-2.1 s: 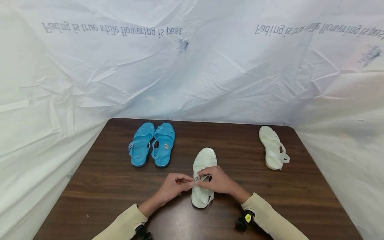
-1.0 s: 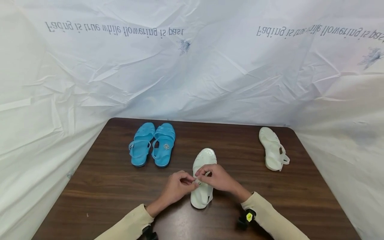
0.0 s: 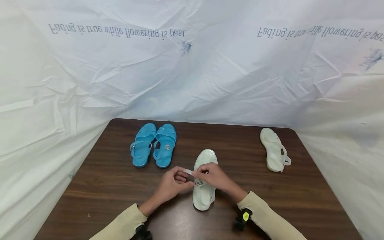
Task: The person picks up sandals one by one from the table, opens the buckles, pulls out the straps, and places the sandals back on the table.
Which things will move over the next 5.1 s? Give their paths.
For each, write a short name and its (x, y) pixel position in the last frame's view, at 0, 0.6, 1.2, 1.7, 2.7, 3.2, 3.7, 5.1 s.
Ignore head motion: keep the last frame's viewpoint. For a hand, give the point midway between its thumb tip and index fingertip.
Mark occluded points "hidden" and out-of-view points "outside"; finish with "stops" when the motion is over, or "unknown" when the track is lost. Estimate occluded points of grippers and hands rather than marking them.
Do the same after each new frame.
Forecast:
left hand: (191, 179) (201, 183) (204, 187) (200, 185) stops
right hand: (196, 179) (203, 180) (204, 182) (207, 182) (204, 184) (208, 182) (201, 184) (212, 177)

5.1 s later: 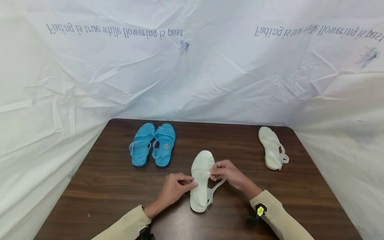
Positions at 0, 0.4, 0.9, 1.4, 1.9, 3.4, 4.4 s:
white plastic sandal: (202, 181) (202, 181) (202, 181) (202, 181) (202, 181) (215, 165) (245, 147)
left hand: (198, 184) (192, 183) (189, 179) (194, 179) (197, 185) (206, 166) (240, 147)
right hand: (211, 175) (201, 174) (193, 173) (211, 175) (212, 190) (228, 168) (283, 141)

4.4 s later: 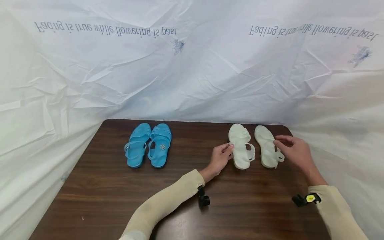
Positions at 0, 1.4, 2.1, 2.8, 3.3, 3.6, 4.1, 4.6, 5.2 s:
white plastic sandal: (267, 146) (267, 146) (268, 146) (276, 142) (265, 138) (248, 139) (225, 146) (208, 156) (196, 170)
left hand: (236, 146) (246, 147) (240, 152) (237, 152) (249, 147) (245, 143) (227, 147) (208, 157) (195, 172)
right hand: (279, 140) (281, 149) (284, 151) (294, 142) (286, 137) (269, 138) (242, 145) (222, 158) (208, 174)

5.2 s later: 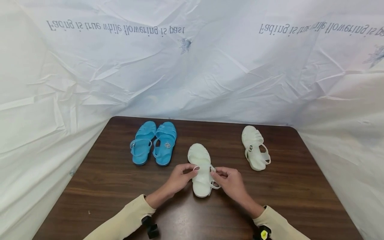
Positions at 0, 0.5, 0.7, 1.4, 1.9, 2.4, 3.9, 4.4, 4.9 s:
white plastic sandal: (201, 170) (201, 173) (201, 172) (201, 173) (200, 173) (199, 175) stops
left hand: (200, 172) (199, 179) (204, 173) (211, 179) (208, 184) stops
right hand: (212, 174) (211, 178) (214, 178) (213, 188) (212, 188) stops

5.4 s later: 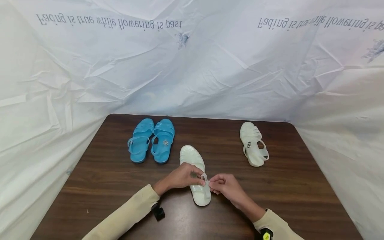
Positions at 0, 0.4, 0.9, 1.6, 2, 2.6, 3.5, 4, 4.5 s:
left hand: (207, 184) (208, 184) (207, 185) (206, 186) (206, 183) (203, 177) (200, 179) (201, 179) (210, 178)
right hand: (210, 186) (210, 184) (211, 188) (207, 187) (207, 186) (203, 185) (201, 186) (201, 186) (206, 183)

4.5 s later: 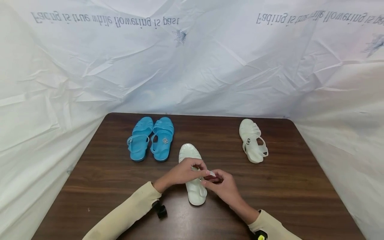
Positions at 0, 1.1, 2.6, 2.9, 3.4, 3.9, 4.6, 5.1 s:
white plastic sandal: (193, 174) (193, 175) (193, 177) (195, 179) (197, 180) stops
left hand: (210, 176) (203, 170) (201, 182) (198, 176) (201, 176) (204, 185) (204, 182) (207, 182)
right hand: (206, 181) (202, 178) (201, 185) (204, 186) (205, 186) (205, 188) (208, 187) (209, 188)

